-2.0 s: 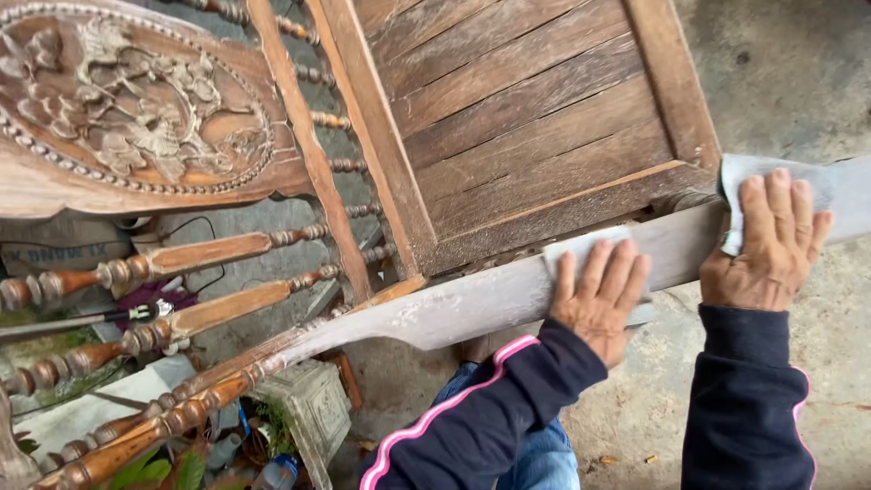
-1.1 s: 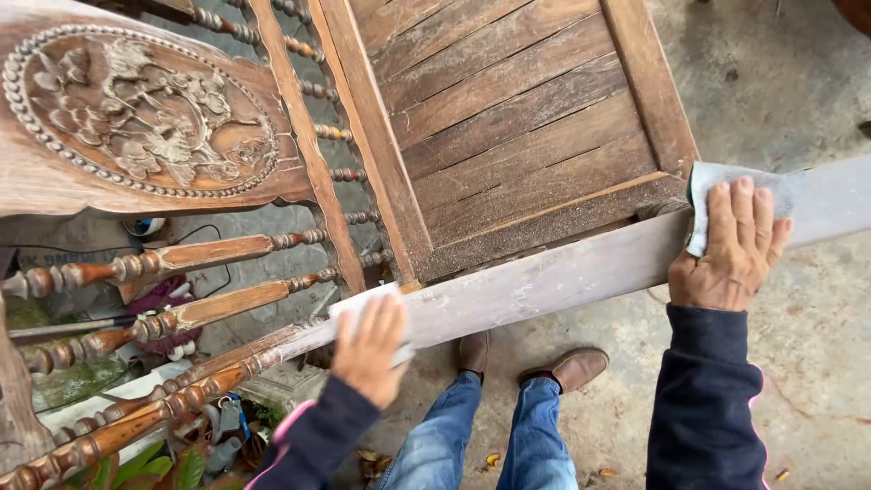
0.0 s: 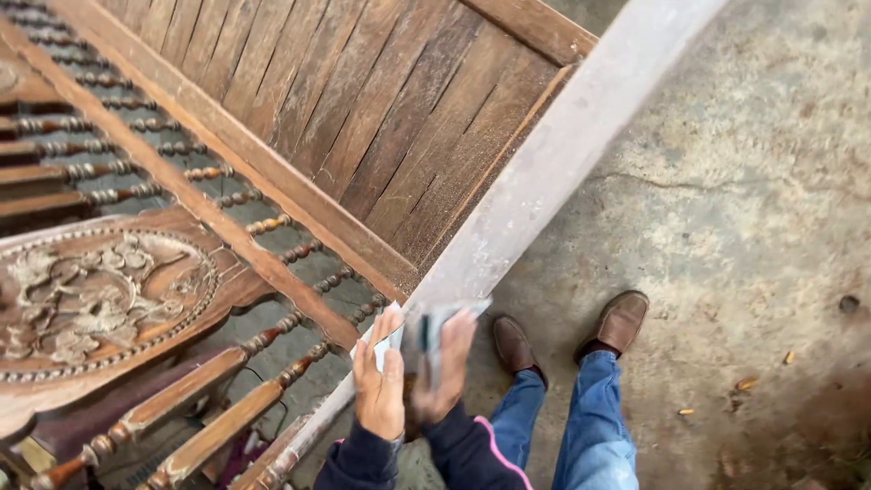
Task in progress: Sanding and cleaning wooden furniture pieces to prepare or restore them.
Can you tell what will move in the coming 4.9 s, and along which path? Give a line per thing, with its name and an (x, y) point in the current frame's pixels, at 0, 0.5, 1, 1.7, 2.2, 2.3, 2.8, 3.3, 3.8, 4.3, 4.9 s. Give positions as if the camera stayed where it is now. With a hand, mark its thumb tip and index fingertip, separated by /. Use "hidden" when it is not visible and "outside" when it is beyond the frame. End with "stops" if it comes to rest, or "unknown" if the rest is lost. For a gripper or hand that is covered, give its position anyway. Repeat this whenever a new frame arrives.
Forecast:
folded grey sandpaper: (384, 340) (400, 326) (403, 334) (403, 324) (401, 324) (411, 331) (419, 329) stops
folded grey sandpaper: (446, 333) (490, 299) (548, 256) (529, 236) (549, 145) (473, 254) (475, 254) (514, 204) (590, 142) (611, 153) (558, 216)
left hand: (390, 353)/(390, 316) (419, 343)/(408, 297) (415, 346)/(414, 302) (423, 341)/(415, 300) (450, 344)/(420, 296) (454, 343)/(422, 293) (468, 346)/(434, 290) stops
right hand: (426, 353)/(451, 323) (476, 314)/(507, 282) (529, 272)/(556, 240) (509, 258)/(522, 221) (527, 173)/(548, 121) (489, 272)/(466, 231) (492, 275)/(463, 236) (524, 223)/(503, 183) (590, 174)/(584, 127) (600, 175)/(602, 137) (577, 203)/(564, 179)

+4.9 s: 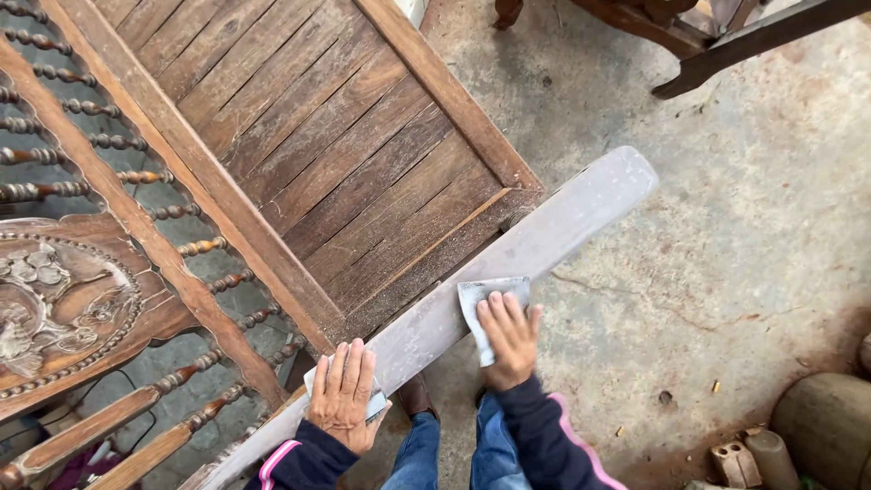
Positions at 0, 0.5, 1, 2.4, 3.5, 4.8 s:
folded grey sandpaper: (491, 313) (411, 351) (401, 351) (557, 258) (617, 261) (608, 173)
left hand: (386, 407)/(366, 353) (386, 407)/(364, 354) (381, 414)/(363, 357) (380, 397)/(360, 350) (378, 374)/(367, 350) (400, 407)/(359, 369)
right hand: (509, 306)/(504, 285) (437, 352)/(427, 317) (397, 382)/(392, 339) (537, 267)/(560, 241) (622, 252)/(617, 237) (597, 195)/(604, 167)

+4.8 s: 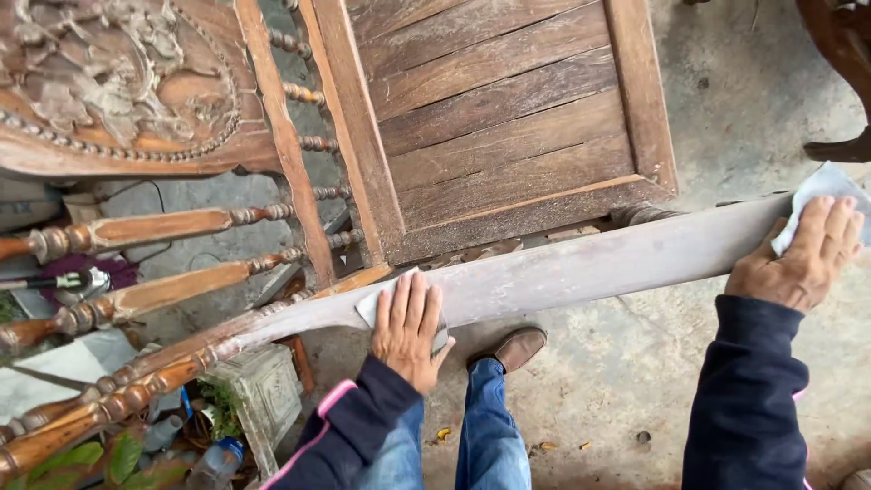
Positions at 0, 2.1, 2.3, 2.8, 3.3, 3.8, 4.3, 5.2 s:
folded grey sandpaper: (403, 310) (426, 276) (394, 280) (445, 285) (261, 324) (224, 309) (232, 286) (399, 211)
folded grey sandpaper: (823, 211) hidden (779, 254) (746, 238) (345, 305) (360, 293) (398, 279) (559, 236)
left hand: (453, 342)/(435, 287) (478, 286)/(446, 241) (440, 310)/(427, 259) (471, 336)/(473, 272) (293, 360)/(295, 310) (261, 355)/(252, 292) (277, 325)/(268, 282) (384, 262)/(427, 224)
right hand: (790, 229)/(821, 202) (790, 252)/(772, 252) (778, 247)/(773, 250) (741, 238)/(757, 218) (361, 332)/(342, 284) (375, 315)/(365, 276) (406, 298)/(411, 266) (527, 246)/(567, 220)

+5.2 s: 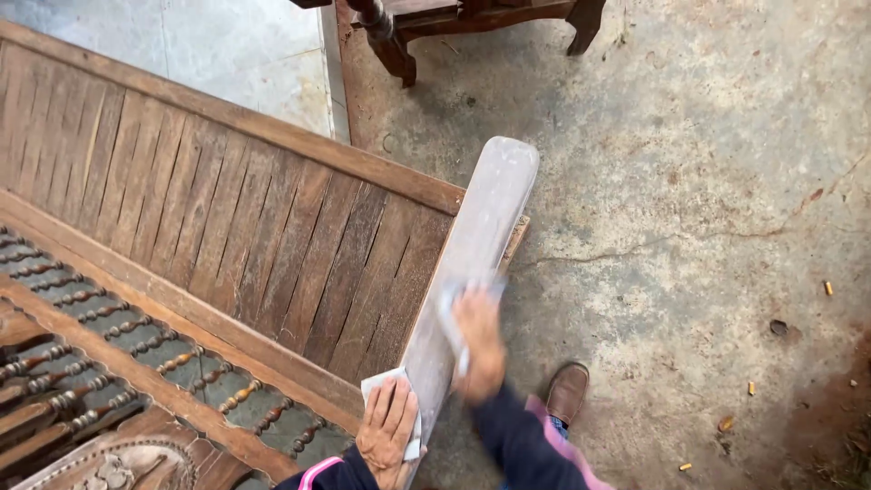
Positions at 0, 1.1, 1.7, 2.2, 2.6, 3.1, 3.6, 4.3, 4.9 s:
folded grey sandpaper: (392, 408) (408, 384) (415, 396) (414, 404) (412, 405) (414, 404) (425, 410) stops
folded grey sandpaper: (470, 313) (487, 335) (459, 417) (491, 342) (536, 246) (555, 190) (503, 214) (489, 336) (487, 290)
left hand: (425, 450)/(414, 396) (431, 419)/(428, 375) (437, 429)/(431, 386) (438, 436)/(432, 392) (440, 434)/(431, 395) (445, 438)/(435, 399) (440, 430)/(444, 397) (442, 436)/(444, 399) (449, 448)/(440, 399)
right hand: (462, 341)/(461, 300) (478, 358)/(489, 325) (450, 443)/(463, 409) (479, 371)/(496, 338) (522, 267)/(538, 240) (523, 214)/(536, 165) (500, 237)/(489, 194) (496, 355)/(476, 320) (499, 298)/(478, 267)

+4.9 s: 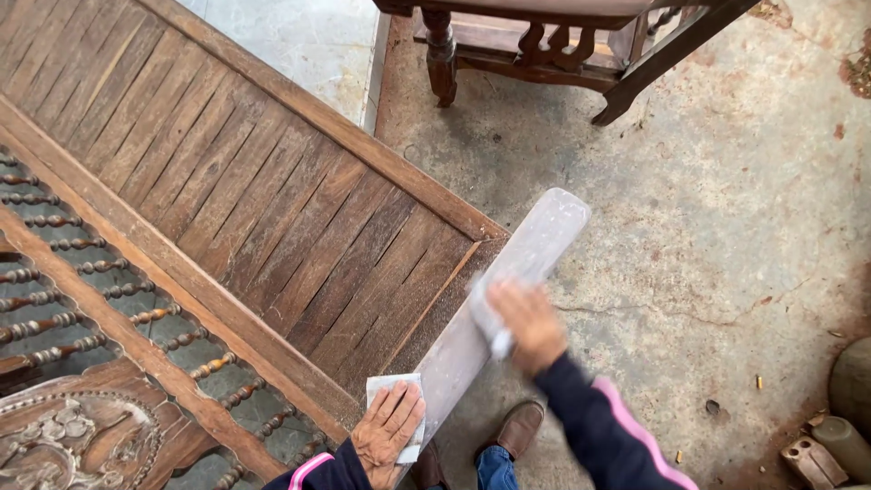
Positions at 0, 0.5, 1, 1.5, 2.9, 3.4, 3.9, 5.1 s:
folded grey sandpaper: (396, 412) (395, 414) (394, 412) (399, 411) (431, 397) (435, 403) (436, 398) (539, 325)
folded grey sandpaper: (495, 313) (473, 337) (465, 364) (519, 319) (506, 389) (490, 405) (466, 430) (613, 189)
left hand: (414, 452)/(419, 403) (414, 447)/(419, 402) (412, 442)/(421, 401) (414, 439)/(423, 398) (438, 438)/(449, 394) (444, 440)/(450, 396) (443, 439)/(451, 396) (573, 352)/(565, 304)
right hand: (503, 322)/(494, 290) (475, 348)/(467, 318) (451, 376)/(452, 340) (496, 330)/(524, 304) (484, 404)/(516, 376) (475, 423)/(496, 390) (448, 449)/(474, 416) (616, 222)/(591, 183)

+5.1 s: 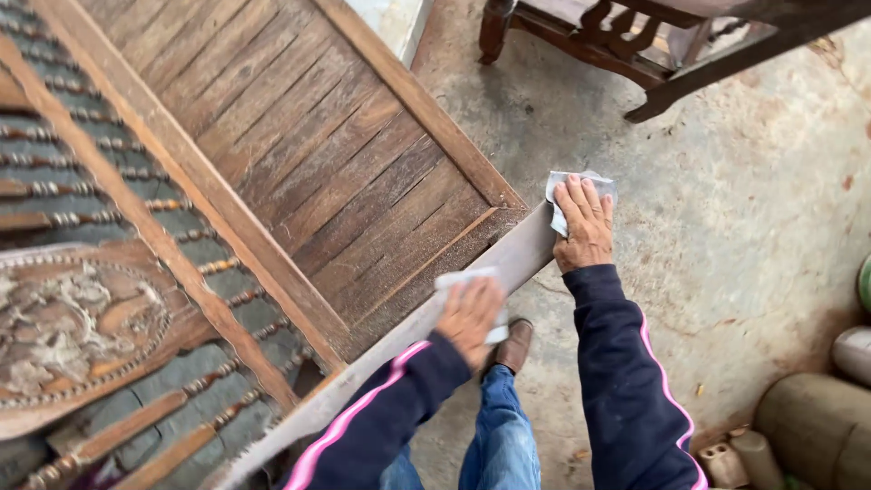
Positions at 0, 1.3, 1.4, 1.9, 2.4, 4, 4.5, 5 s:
folded grey sandpaper: (471, 302) (518, 237) (521, 235) (521, 220) (388, 286) (704, 121) outside outside
folded grey sandpaper: (577, 199) (571, 190) (570, 193) (557, 198) (565, 205) hidden outside outside
left hand: (494, 333)/(499, 290) (550, 256)/(535, 212) (540, 254)/(537, 213) (557, 231)/(536, 193) (412, 271)/(387, 261) (706, 159)/(713, 115) outside outside
right hand: (570, 229)/(560, 187) (571, 205)/(567, 180) (576, 205)/(572, 178) (566, 213)/(554, 190) (562, 229)/(546, 204) unknown

